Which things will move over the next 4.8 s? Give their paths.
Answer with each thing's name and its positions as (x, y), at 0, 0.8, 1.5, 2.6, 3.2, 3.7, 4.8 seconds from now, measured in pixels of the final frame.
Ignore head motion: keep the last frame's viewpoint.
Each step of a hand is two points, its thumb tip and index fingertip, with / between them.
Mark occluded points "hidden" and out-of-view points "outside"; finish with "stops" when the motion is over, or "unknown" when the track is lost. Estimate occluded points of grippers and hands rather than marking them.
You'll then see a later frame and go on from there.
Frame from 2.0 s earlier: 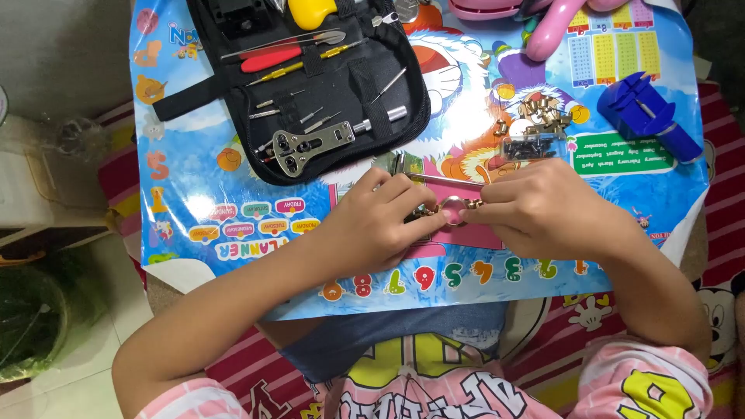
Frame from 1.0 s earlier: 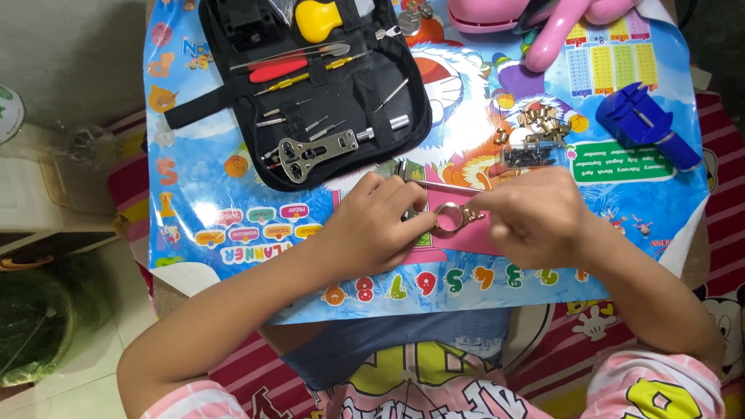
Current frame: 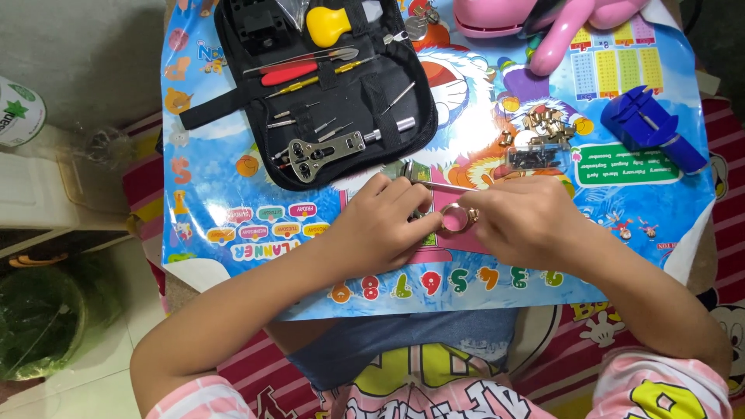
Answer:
small metal hammer: (461, 191) (461, 191) (461, 191) (500, 206) (535, 231) (514, 223) (510, 227)
left hand: (430, 225)/(432, 223) (428, 223)/(433, 219) (436, 229)/(431, 221) (425, 226)/(428, 207) (438, 224)/(452, 216) (429, 233)/(423, 230) (431, 228)/(416, 231)
right hand: (477, 211)/(456, 203) (490, 205)/(472, 196) (471, 178)/(473, 168) (531, 211)/(504, 199) (571, 231)/(535, 224) (551, 224)/(506, 209) (516, 225)/(503, 209)

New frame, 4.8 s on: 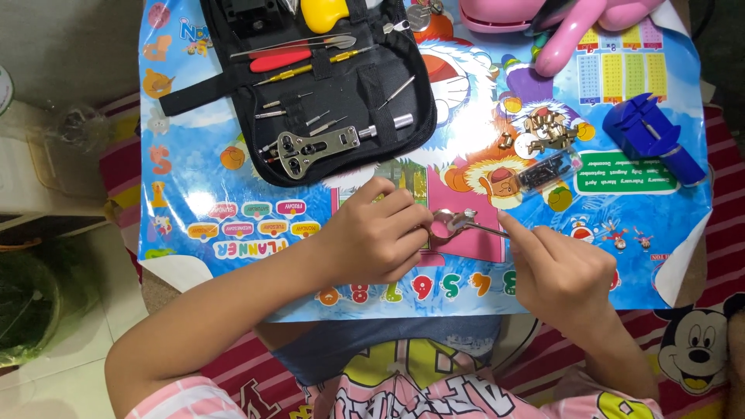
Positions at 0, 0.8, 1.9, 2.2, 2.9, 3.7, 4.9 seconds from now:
gold wristwatch: (441, 226) (445, 227) (441, 225) (446, 224) (443, 224) (445, 225) (404, 194)
small metal hammer: (509, 236) (523, 223) (513, 234) (539, 232) (512, 240) (526, 189) (490, 197)
left hand: (430, 236)/(413, 238) (433, 261)/(436, 239) (439, 275)/(445, 224) (443, 261)/(437, 227) (439, 285)/(420, 238) (440, 244)/(434, 207) (417, 194)/(424, 193)
right hand: (515, 234)/(503, 217) (529, 219)/(516, 207) (522, 232)/(507, 224) (543, 233)/(537, 220) (515, 236)/(506, 230) (536, 193)/(521, 184) (516, 145)/(510, 136)

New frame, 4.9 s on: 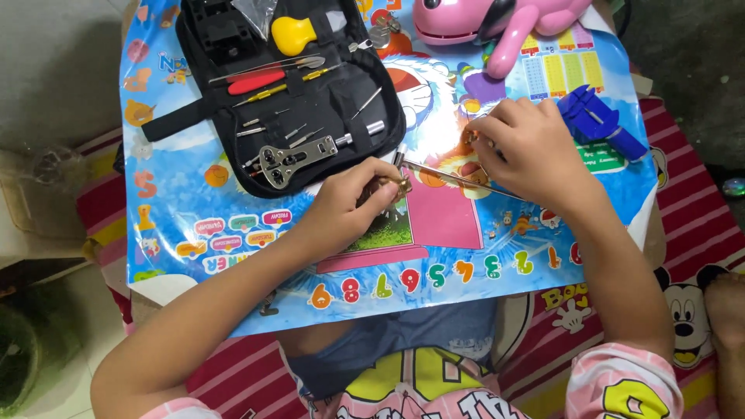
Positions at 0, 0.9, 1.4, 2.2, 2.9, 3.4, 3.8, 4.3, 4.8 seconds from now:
gold watch band link: hidden hidden (497, 120) (428, 193) (420, 205) stops
left hand: (394, 187)/(401, 186) (401, 203)/(400, 181) (399, 198)/(393, 157) (411, 206)/(408, 192) (414, 208)/(422, 199) (408, 206)/(416, 186) (411, 210)/(417, 186) (410, 210)/(414, 177) (410, 213)/(415, 180)
right hand: (478, 138)/(472, 131) (473, 153)/(467, 144) (492, 131)/(491, 112) (427, 192)/(419, 187) (425, 204)/(417, 195) (425, 201)/(418, 187) (424, 197)/(416, 182) (429, 197)/(416, 185) (423, 202)/(411, 188)

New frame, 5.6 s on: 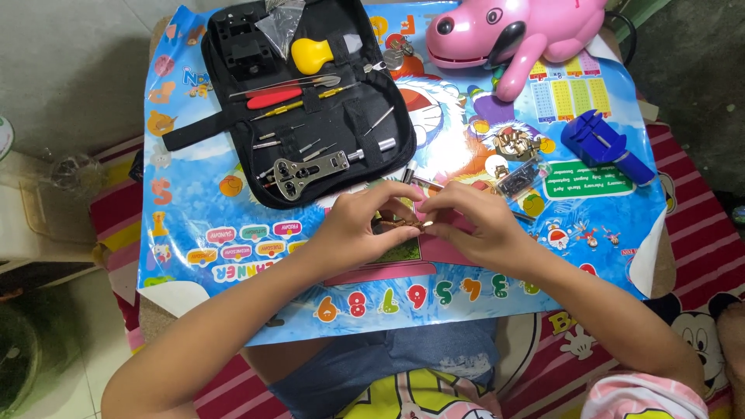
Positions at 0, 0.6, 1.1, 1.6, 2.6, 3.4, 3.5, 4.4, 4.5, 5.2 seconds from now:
gold wristwatch: (392, 220) (389, 220) (385, 227) (382, 233) (387, 230) (391, 231) (390, 230) (399, 238) (398, 238) (387, 228)
gold watch band link: (426, 223) (423, 226) (420, 238) (418, 249) (419, 240) (423, 239) (421, 239) (421, 238) (421, 238) (421, 226)
left hand: (421, 232)/(427, 198) (418, 236)/(421, 198) (418, 247)/(429, 225) (415, 254)/(432, 228) (415, 245)/(415, 220) (418, 242)/(410, 231) (416, 243)/(409, 232) (411, 241)/(414, 232) (413, 241)/(417, 233) (406, 233)/(404, 196)
right hand: (429, 226)/(419, 212) (437, 227)/(426, 237) (432, 238)/(421, 246) (422, 256)/(423, 264) (428, 241)/(423, 246) (426, 238)/(426, 236) (427, 237)/(424, 236) (424, 234)/(426, 232) (425, 234)/(426, 233) (436, 205)/(436, 185)

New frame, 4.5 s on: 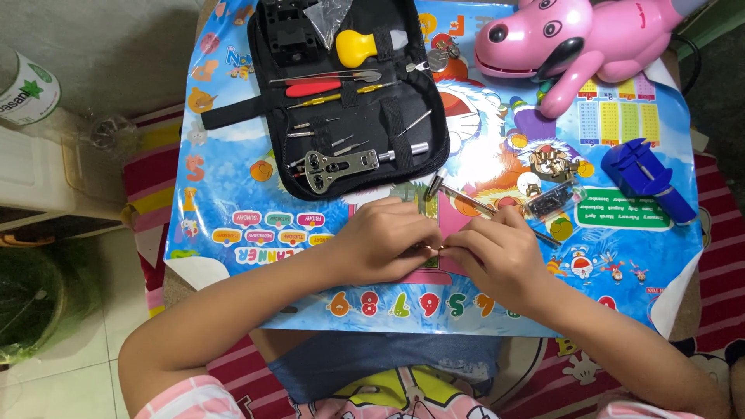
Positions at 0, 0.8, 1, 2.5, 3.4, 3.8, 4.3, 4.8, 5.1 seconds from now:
gold wristwatch: (417, 246) (407, 234) (405, 231) hidden hidden hidden hidden hidden hidden
small metal hammer: (489, 211) (486, 211) (484, 211) (484, 220) (487, 226) stops
gold watch band link: (439, 248) (441, 238) (437, 232) (438, 238) stops
left hand: (430, 250)/(436, 243) (425, 242)/(429, 205) (424, 237)/(425, 203) (432, 236)/(418, 246) (434, 244)/(412, 259) stops
right hand: (444, 245)/(445, 243) (459, 216)/(462, 196) (469, 206)/(472, 193) (472, 221)/(469, 214) (524, 158)/(525, 147) (522, 158)/(524, 157) (513, 157)/(507, 149) (501, 163)/(505, 159) (497, 163)/(505, 160)

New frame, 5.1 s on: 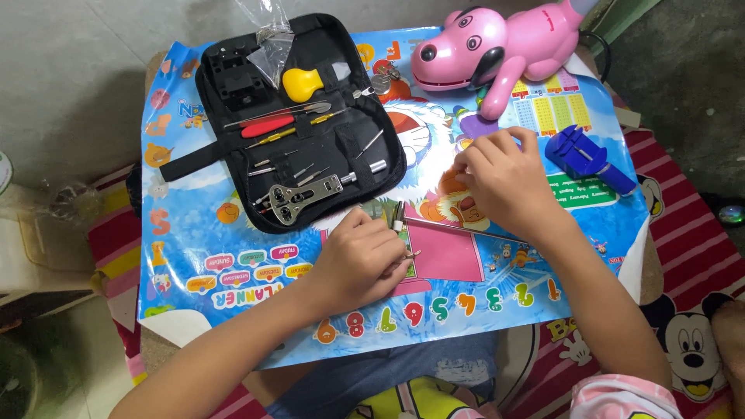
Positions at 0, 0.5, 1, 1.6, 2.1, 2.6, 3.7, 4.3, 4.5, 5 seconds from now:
gold wristwatch: hidden (379, 244) hidden hidden hidden hidden (382, 252) (384, 254) (396, 256) (399, 257)
gold watch band link: (414, 254) (408, 238) hidden hidden hidden hidden (406, 249) (410, 254) stops
left hand: (408, 254)/(387, 270) (399, 242)/(373, 252) (400, 245)/(380, 261) (406, 246)/(384, 265) (405, 246)/(385, 263) (405, 247)/(387, 263) (399, 251)/(368, 253) (399, 255)/(371, 260) stops
right hand: (456, 170)/(463, 166) (429, 225)/(430, 231) (415, 246)/(417, 245) (415, 246)/(417, 247) (416, 245)/(418, 248) (414, 245)/(417, 247) (413, 257)/(404, 245) (413, 257)/(405, 251) (415, 259)/(406, 252) (418, 258)/(412, 256)

